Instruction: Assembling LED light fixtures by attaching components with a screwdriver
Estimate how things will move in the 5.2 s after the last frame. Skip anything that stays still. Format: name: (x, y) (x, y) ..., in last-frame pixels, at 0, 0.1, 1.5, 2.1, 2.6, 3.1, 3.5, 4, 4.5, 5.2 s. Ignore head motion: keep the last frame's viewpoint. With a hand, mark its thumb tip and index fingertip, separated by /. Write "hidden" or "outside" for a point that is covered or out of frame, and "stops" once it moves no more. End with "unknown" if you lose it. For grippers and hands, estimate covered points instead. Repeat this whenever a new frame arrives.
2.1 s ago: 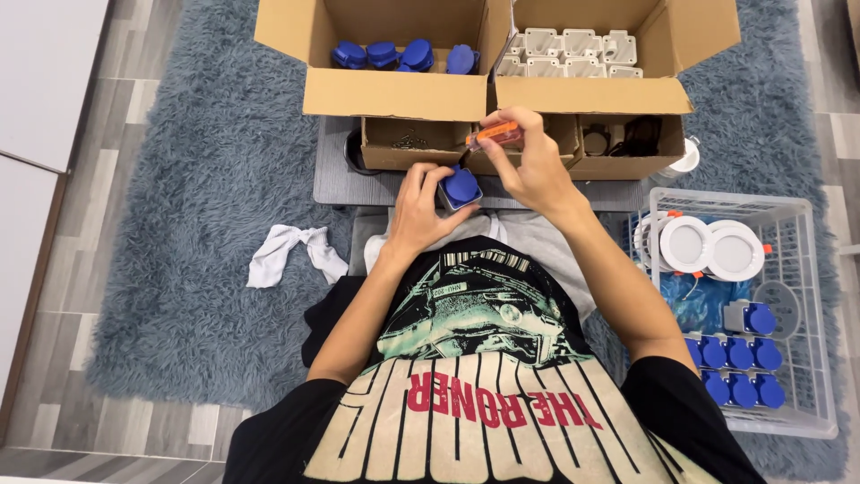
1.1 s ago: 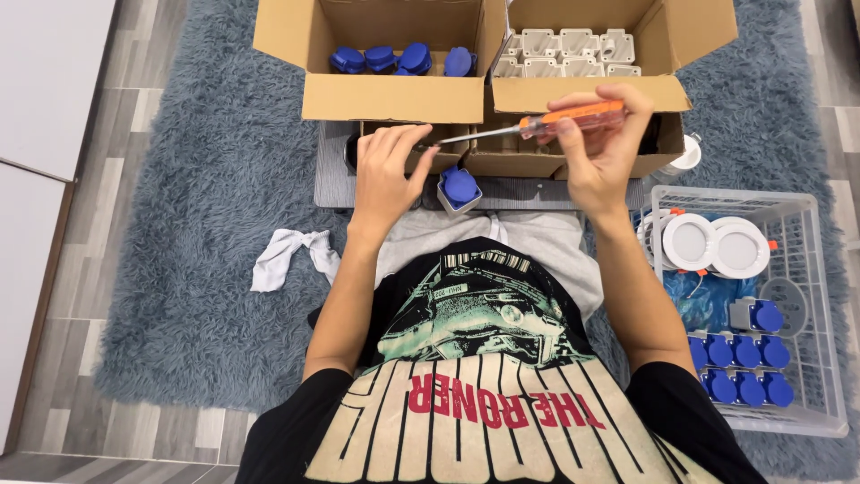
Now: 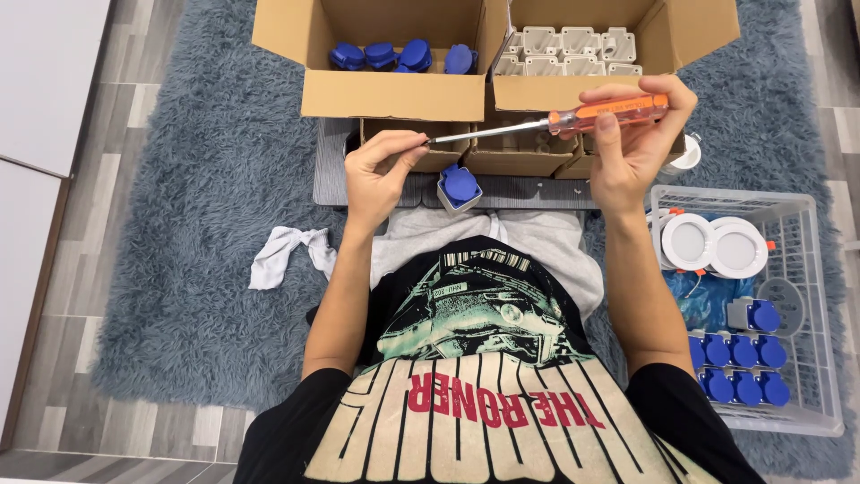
orange-handled screwdriver: (554, 122) (552, 124) (570, 123) (566, 119) (551, 116) (509, 127) (511, 121) (504, 115) (503, 126) (501, 129)
small metal screw: (427, 141) (427, 143) (483, 181) (487, 177) (485, 174) (477, 180) hidden hidden hidden hidden
left hand: (424, 153)/(424, 142) (423, 153)/(420, 143) (466, 209)/(464, 170) (478, 214)/(461, 171) stops
right hand: (603, 113)/(644, 87) (599, 117)/(644, 89) (592, 106)/(648, 47) (589, 99)/(647, 37) (565, 100)/(602, 55) (521, 122)/(525, 55) (480, 112)/(508, 49) (488, 113)/(492, 54) (513, 129)/(491, 59) (508, 140)/(489, 75)

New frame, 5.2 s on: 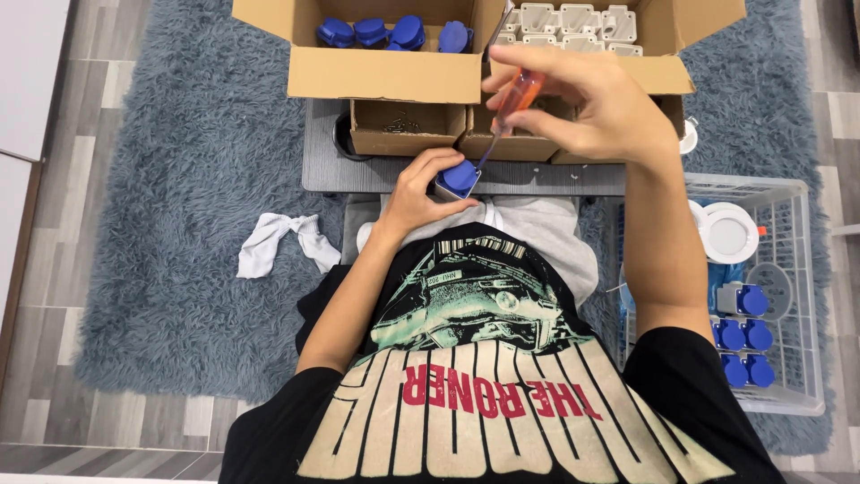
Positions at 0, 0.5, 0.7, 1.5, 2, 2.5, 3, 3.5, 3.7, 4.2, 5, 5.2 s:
right hand: (513, 127)/(497, 57) (494, 111)/(486, 31) (511, 125)/(493, 51) (490, 121)/(484, 52) (516, 118)/(491, 49) (492, 102)/(485, 36) (476, 94)/(490, 41) (483, 106)/(485, 49) (480, 86)/(495, 34) (481, 96)/(496, 51) (471, 99)/(492, 43) (513, 121)/(488, 54)

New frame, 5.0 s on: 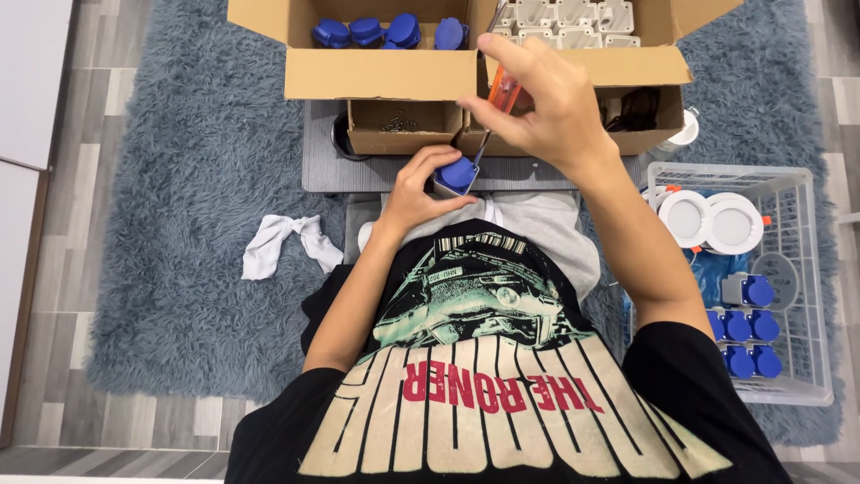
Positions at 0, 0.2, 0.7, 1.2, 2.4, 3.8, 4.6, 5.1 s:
orange-handled screwdriver: (496, 108) (493, 115) (495, 112) (498, 109) (493, 111) (480, 114) (525, 98) (543, 99)
left hand: (472, 200)/(459, 156) (472, 200)/(459, 157) (472, 201)/(458, 157) (473, 201)/(458, 157) (473, 202)/(458, 158) (476, 202)/(446, 156) (418, 133)/(419, 121) (420, 138)/(417, 128)
right hand: (466, 98)/(483, 41) (508, 119)/(480, 52) (463, 110)/(478, 49) (485, 97)/(493, 45) (470, 118)/(502, 44) (481, 116)/(503, 80) (559, 85)/(598, 54) (592, 79)/(631, 52)

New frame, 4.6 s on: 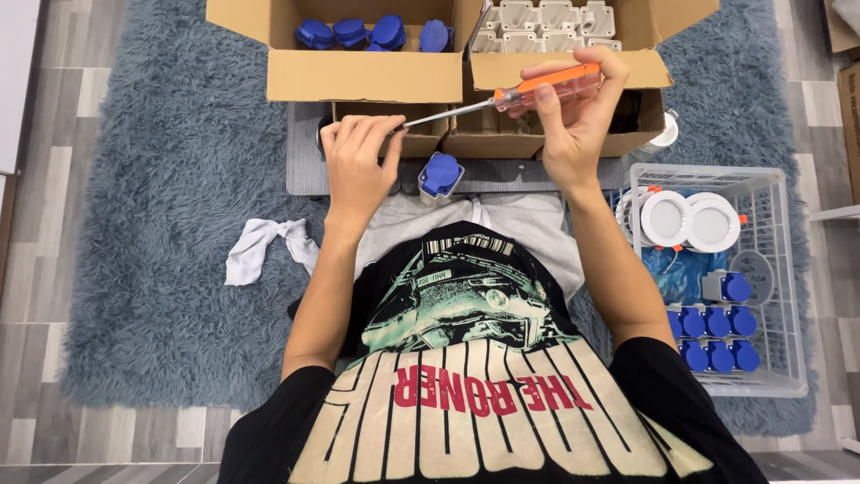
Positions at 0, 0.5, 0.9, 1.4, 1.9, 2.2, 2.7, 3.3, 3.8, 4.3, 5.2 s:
orange-handled screwdriver: (508, 100) (526, 100) (536, 116) (557, 140) (556, 149) (552, 156) (550, 160) (549, 161) (549, 162) (552, 160) (560, 162)
small metal screw: hidden (402, 131) (405, 137) (430, 158) (429, 160) (434, 170) (433, 174) (431, 174) (432, 175) (436, 172) (445, 176)
left hand: (401, 133)/(402, 121) (403, 139)/(400, 128) (406, 147)/(399, 138) (434, 162)/(429, 162) (477, 317)/(481, 272) (436, 470)/outside (447, 476)/outside (496, 473)/(504, 483) (533, 467)/(538, 477) (538, 432)/(542, 436) (513, 395)/(502, 387)
right hand: (541, 86)/(578, 57) (573, 81)/(611, 55) (586, 107)/(627, 77) (612, 138)/(648, 113) (614, 149)/(637, 126) (606, 152)/(624, 133) (614, 150)/(628, 133) (610, 153)/(624, 136) (611, 153)/(625, 137) (613, 152)/(626, 138) (621, 155)/(636, 135)

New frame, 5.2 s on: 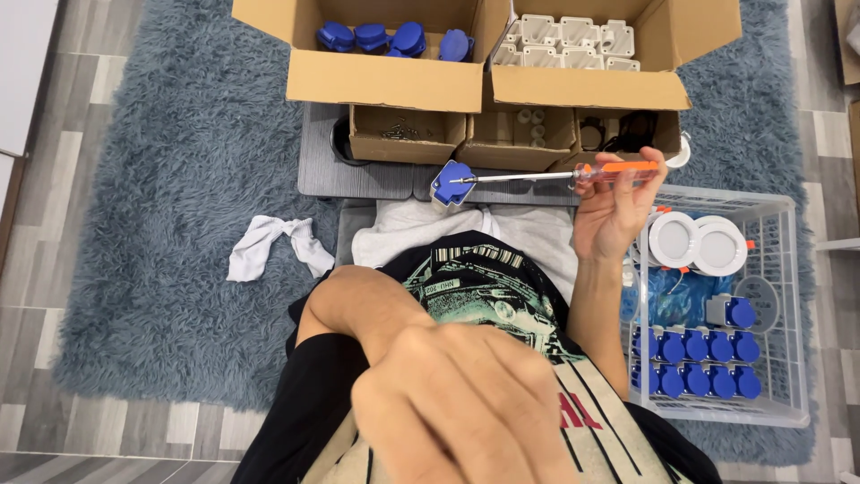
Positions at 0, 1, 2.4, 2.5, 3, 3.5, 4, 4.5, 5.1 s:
orange-handled screwdriver: (575, 173) (536, 128) (508, 117) (505, 118) stops
small metal screw: (458, 180) (475, 171) hidden hidden hidden hidden hidden hidden hidden
left hand: (543, 412)/(535, 403) (464, 207)/(456, 163) stops
right hand: (638, 171)/(653, 152) (550, 115)/(588, 56) (482, 98)/(506, 43) (496, 105)/(499, 42) (485, 106)/(500, 52) (521, 130)/(499, 59) (467, 113)/(493, 47) (490, 117)/(495, 63) (507, 134)/(494, 64)

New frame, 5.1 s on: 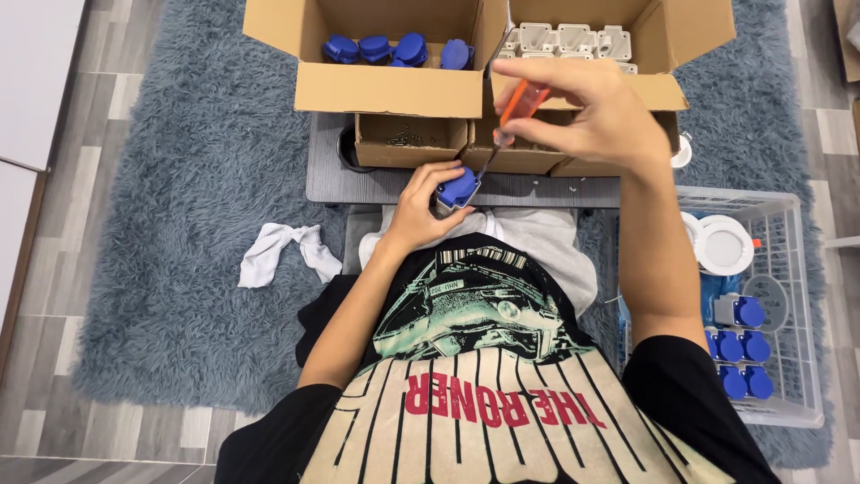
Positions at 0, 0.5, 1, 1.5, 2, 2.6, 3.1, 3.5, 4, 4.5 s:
orange-handled screwdriver: (507, 128) (505, 127) (507, 125) (506, 131) (514, 131) (479, 124) (495, 122) (528, 125) (547, 124) (562, 129)
left hand: (468, 210)/(462, 172) (469, 211)/(461, 174) (468, 210)/(461, 173) (469, 212)/(461, 175) (470, 212)/(462, 174) (466, 205)/(470, 172) (440, 169)/(439, 140) (426, 137)/(430, 127) (417, 133)/(422, 129) (416, 150)/(409, 149)
right hand: (509, 136)/(494, 71) (503, 121)/(488, 56) (483, 108)/(496, 63) (500, 134)/(494, 72) (506, 113)/(526, 52) (484, 125)/(497, 100) (514, 118)/(538, 91) (574, 118)/(604, 92) (600, 117)/(630, 96) (619, 124)/(654, 100)

